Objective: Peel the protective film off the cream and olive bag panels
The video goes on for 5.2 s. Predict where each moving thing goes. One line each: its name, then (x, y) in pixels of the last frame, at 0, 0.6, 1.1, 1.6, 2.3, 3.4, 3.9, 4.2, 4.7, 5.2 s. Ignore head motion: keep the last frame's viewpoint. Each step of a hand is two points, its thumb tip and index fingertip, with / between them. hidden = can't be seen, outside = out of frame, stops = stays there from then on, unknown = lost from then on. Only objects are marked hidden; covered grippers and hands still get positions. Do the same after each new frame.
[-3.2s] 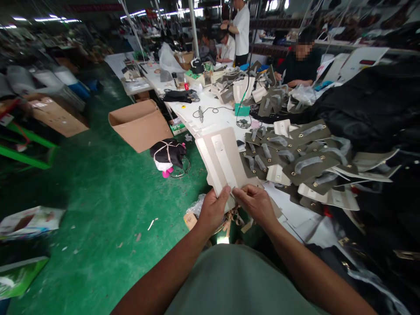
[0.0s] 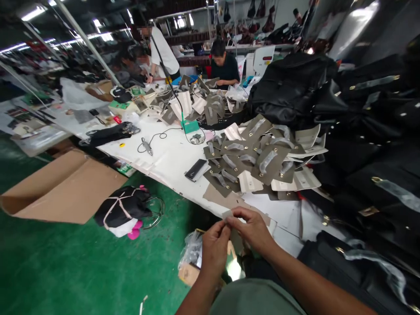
cream and olive bag panel: (216, 164) (216, 164) (219, 165) (223, 159) (226, 182) (270, 231) outside outside outside hidden
strip of peeled film: (231, 222) (275, 199) (271, 194) (271, 184) (261, 209) outside outside hidden hidden hidden
left hand: (232, 225)/(235, 222) (238, 173)/(239, 162) (236, 169)/(235, 159) (227, 147)/(228, 147) (225, 168)/(224, 171) (263, 218)/(256, 210) outside outside unknown
right hand: (229, 217)/(228, 219) (274, 189)/(268, 196) (271, 185)/(265, 192) (265, 165)/(261, 171) (234, 172)/(238, 180) outside outside unknown

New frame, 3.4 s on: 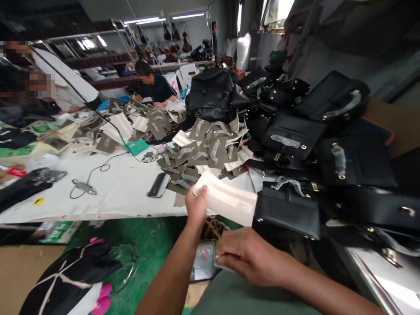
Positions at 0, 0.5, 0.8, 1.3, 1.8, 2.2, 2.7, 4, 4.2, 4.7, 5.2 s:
cream and olive bag panel: (226, 199) (277, 212) (296, 218) (330, 213) (380, 224) outside hidden hidden hidden hidden hidden
cream and olive bag panel: (217, 151) (217, 151) (217, 151) (217, 151) (217, 151) (217, 151) (217, 151) (217, 151) (215, 141) (207, 154) (236, 186)
strip of peeled film: (222, 263) (299, 217) (357, 256) (368, 293) outside outside outside (257, 173) (247, 176) (237, 166) (241, 165)
left hand: (211, 188)/(208, 187) (276, 215)/(272, 206) (312, 246)/(299, 228) (362, 271)/(339, 245) (385, 271)/(355, 244) outside unknown
right hand: (225, 238)/(227, 247) (299, 215)/(296, 225) (364, 249)/(349, 256) (368, 270)/(362, 288) (394, 297)/outside outside outside (257, 164)/(258, 166) (246, 168)/(247, 173) (235, 157)/(236, 170) (240, 160)/(245, 172)

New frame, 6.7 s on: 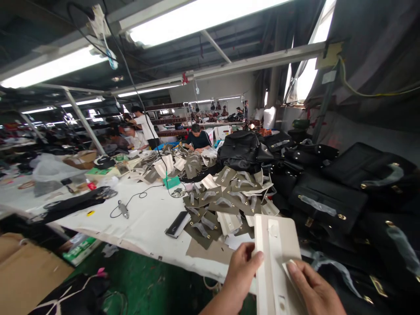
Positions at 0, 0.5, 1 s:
cream and olive bag panel: (278, 265) (244, 227) (223, 204)
strip of peeled film: (291, 272) (262, 244) (241, 224)

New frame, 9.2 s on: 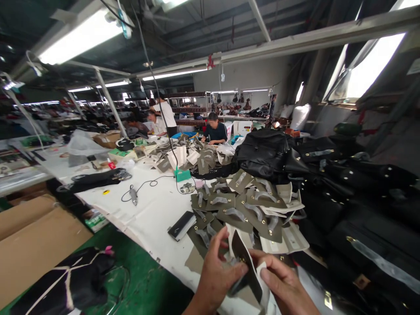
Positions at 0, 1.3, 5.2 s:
cream and olive bag panel: (245, 264) (243, 249) hidden
strip of peeled film: (264, 284) (259, 259) hidden
left hand: (245, 266)/(228, 232) (243, 243)/(240, 240) unknown
right hand: (266, 269)/(258, 279) (255, 244)/(257, 255) unknown

